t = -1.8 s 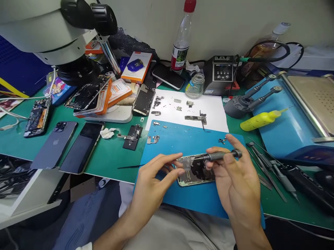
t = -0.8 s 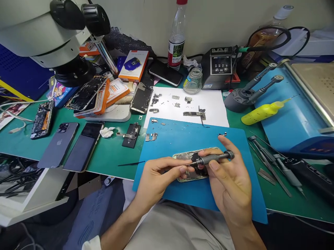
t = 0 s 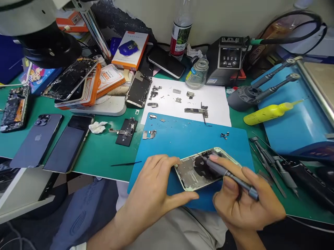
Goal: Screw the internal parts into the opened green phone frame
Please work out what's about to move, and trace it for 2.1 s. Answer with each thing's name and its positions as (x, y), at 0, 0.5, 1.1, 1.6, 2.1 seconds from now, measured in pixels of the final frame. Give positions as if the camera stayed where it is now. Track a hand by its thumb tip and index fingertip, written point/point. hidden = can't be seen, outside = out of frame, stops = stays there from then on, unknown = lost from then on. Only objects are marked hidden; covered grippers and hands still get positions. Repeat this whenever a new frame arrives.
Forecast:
gray precision screwdriver: (231, 177) (214, 177) (212, 176) stops
right hand: (219, 172)/(236, 159) (211, 179)/(216, 165) (208, 177)/(210, 163) (205, 176)/(210, 162) (208, 170)/(210, 156)

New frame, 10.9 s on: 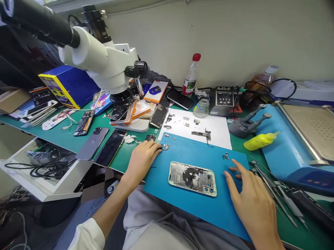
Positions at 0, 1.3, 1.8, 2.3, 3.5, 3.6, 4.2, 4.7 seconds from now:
small silver flex component: (165, 147) (206, 178) (206, 177) (207, 177) hidden hidden hidden hidden
small black flex cable: (226, 156) (226, 156) (226, 156) (226, 156) (226, 156) (226, 156) (227, 158) (213, 186)
left hand: (162, 152)/(160, 143) (203, 179)/(204, 180) (202, 178)/(205, 177) (202, 178)/(203, 178) (214, 187)/(211, 178) (213, 184)/(210, 179) (195, 179)/(197, 175) (192, 180)/(196, 180)
right hand: (225, 172)/(231, 159) (218, 182)/(212, 178) (217, 184)/(211, 177) (216, 182)/(211, 177) (228, 182)/(219, 175) (229, 181)/(220, 175) (223, 158)/(230, 158) (219, 186)/(219, 187)

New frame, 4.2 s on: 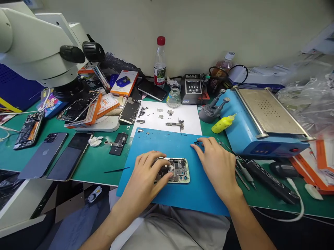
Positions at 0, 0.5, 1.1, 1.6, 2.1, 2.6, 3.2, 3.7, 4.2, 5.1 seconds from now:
small black flex cable: (198, 142) (184, 171) (185, 173) (182, 174) (182, 174) hidden hidden hidden hidden hidden
left hand: (168, 169)/(170, 165) (164, 171)/(168, 170) (177, 177)/(181, 174) (176, 176)/(182, 172) (176, 176)/(181, 171) (174, 173)/(184, 167) (178, 176)/(185, 167) (176, 177)/(180, 172) (178, 179)/(180, 172) (115, 154)/(114, 160)
right hand: (194, 143)/(200, 141) (189, 171)/(189, 172) (190, 173)/(188, 170) (187, 176)/(185, 172) (185, 178)/(185, 174) (185, 182)/(185, 173) (188, 181)/(187, 174) (186, 182)/(185, 174) (189, 179)/(187, 169) (203, 162)/(196, 162)

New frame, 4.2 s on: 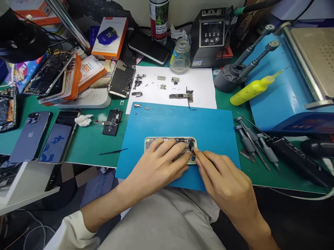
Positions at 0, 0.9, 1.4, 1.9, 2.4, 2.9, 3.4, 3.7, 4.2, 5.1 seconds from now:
phone logic board: (181, 96) (181, 96) (181, 96) (187, 95) (185, 130) (175, 146) (175, 145) (165, 138) (209, 94) (202, 99)
left hand: (187, 162)/(189, 154) (105, 136)/(106, 142) (153, 113)/(148, 99) (184, 100)/(185, 87) (182, 130)/(179, 127) (170, 147)/(171, 143) (171, 145)/(172, 142) (159, 138)/(161, 136) (206, 98)/(206, 85) (110, 124)/(111, 123)
right hand: (200, 161)/(198, 150) (222, 143)/(210, 141) (227, 146)/(210, 141) (233, 149)/(213, 145) (227, 147)/(211, 143) (224, 145)/(210, 142) (224, 145)/(210, 142) (226, 145)/(211, 141) (228, 145)/(214, 142) (177, 163)/(171, 132)

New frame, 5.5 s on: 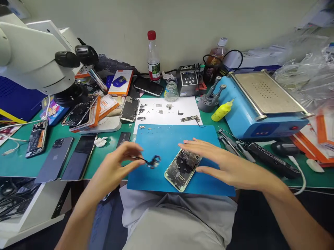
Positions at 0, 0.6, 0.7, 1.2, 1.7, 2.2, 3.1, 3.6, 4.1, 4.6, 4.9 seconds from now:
opened green phone frame: (184, 167) (184, 166) (185, 167) (193, 160) stops
charging port flex cable: (150, 162) (190, 171) (198, 170) (191, 173) stops
left hand: (142, 157)/(141, 154) (171, 178)/(177, 161) (166, 185)/(173, 166) (188, 185)/(180, 167) (183, 173)/(189, 170) (186, 181)/(190, 173) stops
right hand: (193, 164)/(180, 146) (199, 171)/(194, 171) (205, 170)/(202, 170) (196, 170)/(191, 173) (193, 173)/(189, 175) (193, 173)/(190, 176) (192, 171)/(190, 175) (192, 175)/(191, 178) (192, 174)/(191, 178) (193, 175)/(193, 175) (193, 174)/(194, 179)

